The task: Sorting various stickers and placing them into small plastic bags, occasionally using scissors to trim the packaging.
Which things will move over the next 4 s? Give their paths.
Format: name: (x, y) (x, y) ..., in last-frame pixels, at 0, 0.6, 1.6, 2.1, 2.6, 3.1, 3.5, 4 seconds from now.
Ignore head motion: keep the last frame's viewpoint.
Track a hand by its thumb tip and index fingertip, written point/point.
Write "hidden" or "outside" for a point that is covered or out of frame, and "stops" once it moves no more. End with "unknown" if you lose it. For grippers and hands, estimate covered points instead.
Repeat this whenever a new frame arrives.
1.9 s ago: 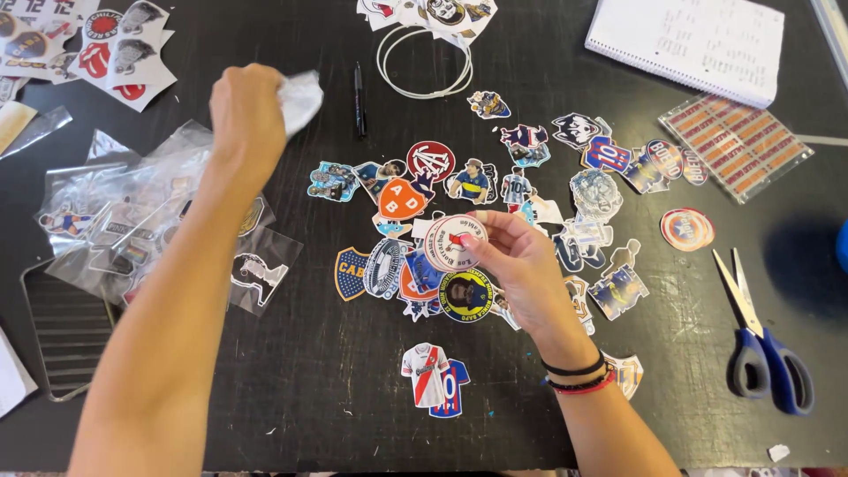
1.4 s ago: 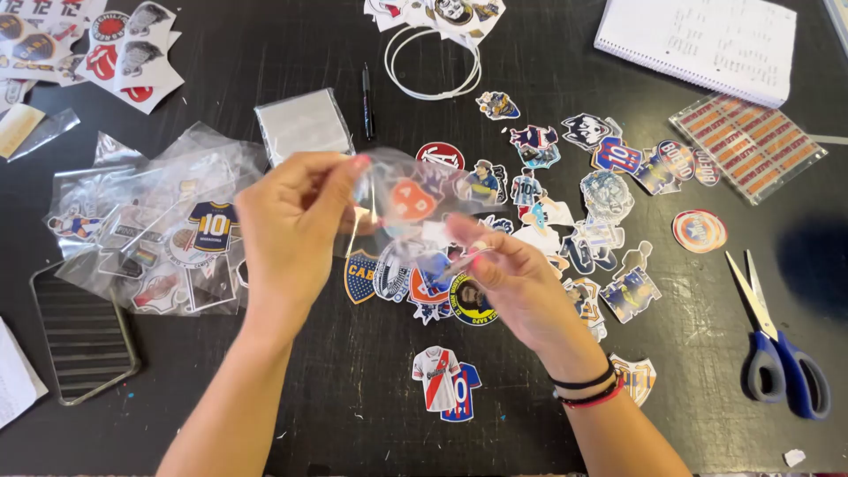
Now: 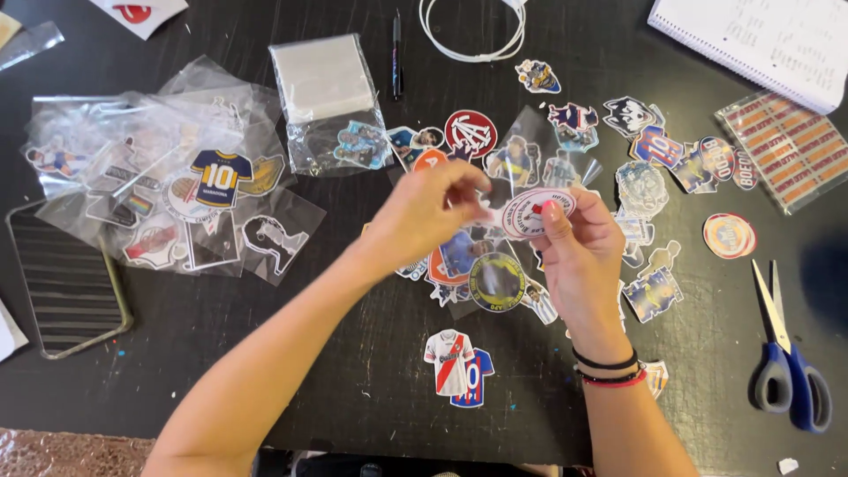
round white stickers with red logo: (538, 212) (538, 213) (524, 132) (373, 100) (404, 41) (585, 190) (525, 242) (487, 279)
clear plastic bag: (493, 252) (481, 255) (468, 268) (468, 268) (468, 268) (468, 268) (491, 238) (489, 244)
curled clear plastic bag: (550, 162) hidden (496, 111) (331, 105) (372, 36) (391, 44) stops
pack of small plastic bags: (326, 93) (326, 93) (326, 93) (303, 17) (315, 56) (329, 68) stops
left hand: (490, 222)/(488, 188) (487, 207)/(477, 135) (326, 193)/(319, 142) outside/(250, 1) (309, 107)/(307, 111) (441, 205)/(410, 160) (432, 206)/(437, 212) (475, 233)/(476, 221)
right hand: (551, 206)/(552, 198) (552, 206)/(548, 203) (526, 124)/(524, 124) (369, 91)/(370, 97) (414, 38)/(412, 36) (602, 181)/(588, 173) (529, 243)/(512, 246) (489, 272)/(479, 261)

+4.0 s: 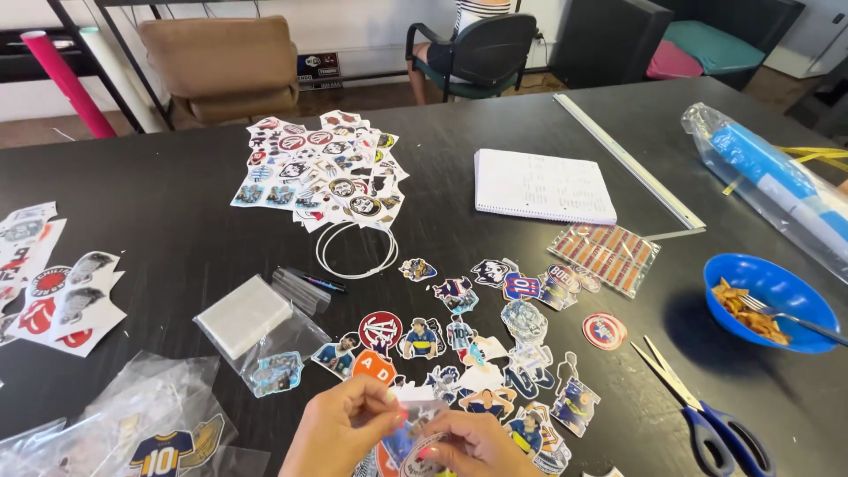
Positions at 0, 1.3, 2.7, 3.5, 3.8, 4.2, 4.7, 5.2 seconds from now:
round white stickers with red logo: (427, 458) (465, 389) (436, 446) (445, 336) (453, 331) (416, 373) (401, 384) (408, 419)
clear plastic bag: (413, 427) (438, 373) (395, 432) (381, 387) (382, 383) (390, 388) (381, 418) (381, 431)
left hand: (401, 421)/(397, 410) (472, 455)/(483, 440) (402, 401)/(400, 370) (394, 410)/(370, 374) (391, 412)/(372, 373) (392, 408)/(377, 373) (366, 378)/(357, 356) (366, 379)/(361, 357)
right hand: (424, 453)/(416, 444) (468, 391)/(462, 395) (450, 435)/(443, 429) (445, 334)/(444, 323) (450, 329)/(453, 312) (416, 373)/(415, 358) (413, 377)/(391, 351) (419, 399)/(399, 313)

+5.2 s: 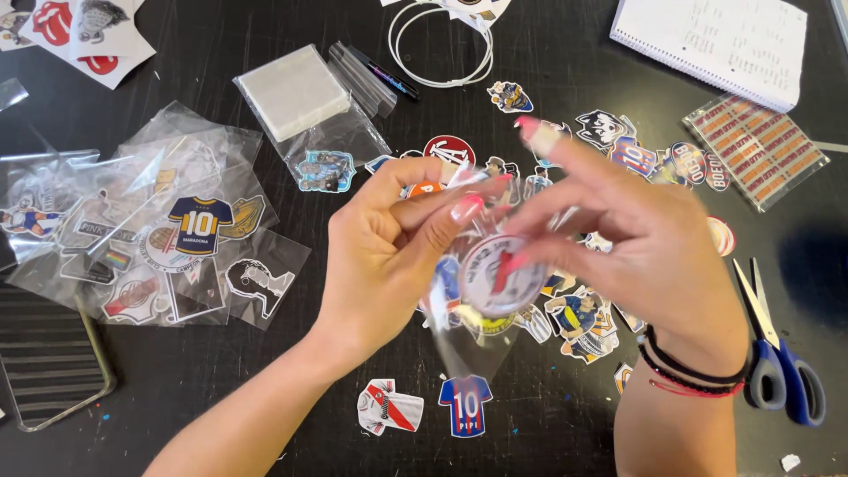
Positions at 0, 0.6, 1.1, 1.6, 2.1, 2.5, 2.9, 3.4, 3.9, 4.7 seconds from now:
round white stickers with red logo: (502, 274) (518, 246) (505, 269) (521, 227) (473, 253) (471, 277) (485, 313) hidden hidden (474, 248)
clear plastic bag: (477, 281) (494, 223) (504, 222) (551, 206) (516, 241) (560, 209) (506, 233) (518, 204) (498, 225) (492, 200)
left hand: (470, 211)/(462, 179) (501, 266)/(481, 212) (502, 270)/(490, 219) (491, 268)/(480, 208) (495, 255)/(473, 211) (491, 282)/(484, 223) (499, 244)/(523, 254) (466, 207)/(469, 200) (452, 191)/(453, 186) (454, 195)/(423, 157)
right hand: (519, 255)/(536, 133) (535, 217)/(549, 149) (563, 181)/(588, 122) (545, 194)/(578, 159) (497, 230)/(510, 174) (621, 181)/(653, 109) (556, 198)/(632, 64) (560, 184)/(605, 87) (543, 201)/(553, 136) (552, 170)/(579, 108)

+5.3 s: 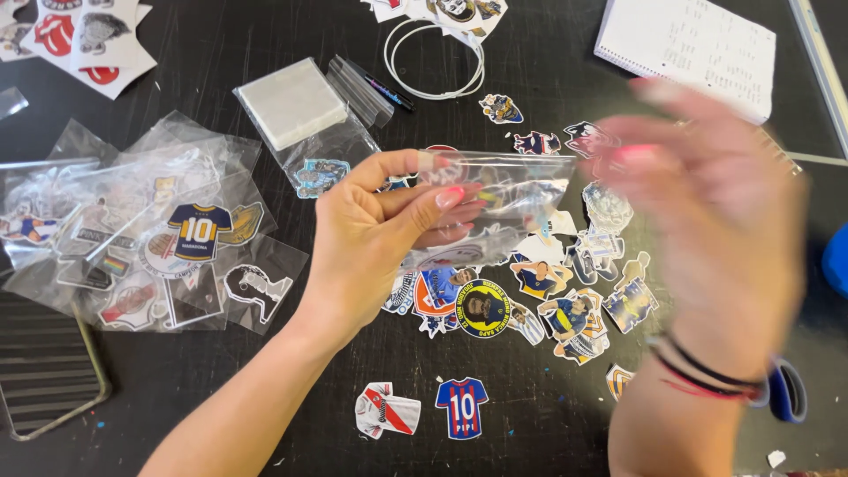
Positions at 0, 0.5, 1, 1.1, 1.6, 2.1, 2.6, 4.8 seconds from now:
round white stickers with red logo: (454, 254) (430, 248) hidden hidden hidden hidden hidden (164, 271)
clear plastic bag: (488, 208) (467, 201) (437, 152) (434, 141) (491, 184) (514, 206) (573, 273) (160, 250)
blue-handled scissors: (782, 384) (758, 346) (793, 335) (830, 379) (566, 407) (556, 368) (604, 329) (726, 426)
left hand: (448, 195)/(444, 171) (430, 185)/(416, 161) (439, 180)/(433, 181) (446, 180)/(440, 179) (497, 234)/(495, 229) (525, 288)/(522, 262) (547, 355)/(553, 326) unknown
right hand: (625, 166)/(660, 96) (764, 391)/(793, 384) (792, 374)/(782, 386) (842, 381)/(829, 362) outside (564, 422)/(496, 458) (627, 361)/(556, 421) (673, 382)/(645, 398)

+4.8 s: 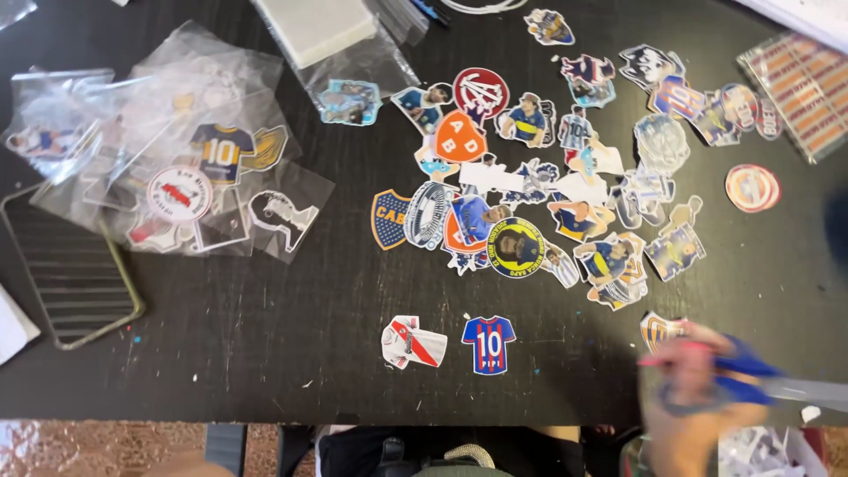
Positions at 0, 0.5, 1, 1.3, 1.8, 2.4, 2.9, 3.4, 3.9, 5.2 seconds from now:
blue-handled scissors: (755, 384) (655, 393) (705, 369) (822, 323) (807, 308) stops
sticker of footballer in blue shirt: (476, 217) (476, 217) (476, 217) (476, 217) (462, 213) (431, 173) (437, 201) (428, 197) stops
stickers of footballer with raised arms: (580, 219) (580, 219) (580, 219) (580, 219) (580, 219) (659, 171) (600, 219) (720, 164) (584, 211) (490, 203)
pale blue and white figure sticker: (594, 159) (594, 159) (594, 159) (594, 159) (594, 159) (594, 159) (594, 159) (608, 154) (588, 100) (588, 100)
right hand: (703, 338)/(670, 352) (587, 350)/(591, 336) (633, 334)/(641, 334) (780, 346)/(819, 349) (745, 293)/(766, 284) (642, 174)/(656, 160) (598, 215)/(606, 212) (723, 158)/(710, 163) (569, 228)/(587, 208) (521, 233)/(523, 247)

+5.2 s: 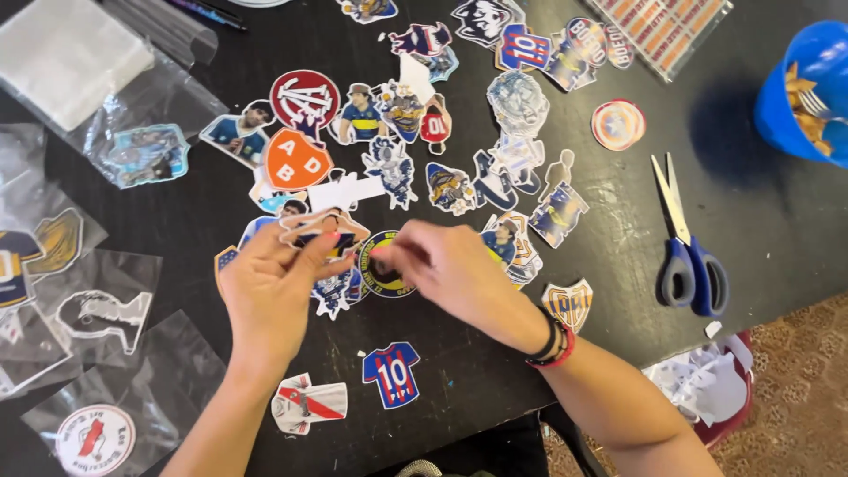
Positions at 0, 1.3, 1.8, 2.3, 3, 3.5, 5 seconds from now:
stickers of footballer with raised arms: (325, 235) (80, 354) (215, 241) (217, 254) (237, 245) (159, 224) (168, 229)
blue and gold shield-shaped sticker: (399, 109) (505, 123) (517, 102) (476, 142) (475, 141) (494, 109) hidden
pale blue and white figure sticker: (415, 76) (492, 147) (471, 149) (457, 188) (463, 188) (443, 190) hidden
left hand: (334, 235)/(323, 213) (78, 344)/(43, 347) (225, 235)/(211, 225) (224, 233)/(245, 226) (249, 241)/(231, 233) (164, 242)/(150, 227) (173, 242)/(159, 231)
right hand: (380, 250)/(393, 260) (490, 141)/(492, 103) (493, 126)/(501, 113) (467, 158)/(497, 179) (471, 166)/(486, 163) (496, 125)/(494, 121) (384, 215)/(394, 104)

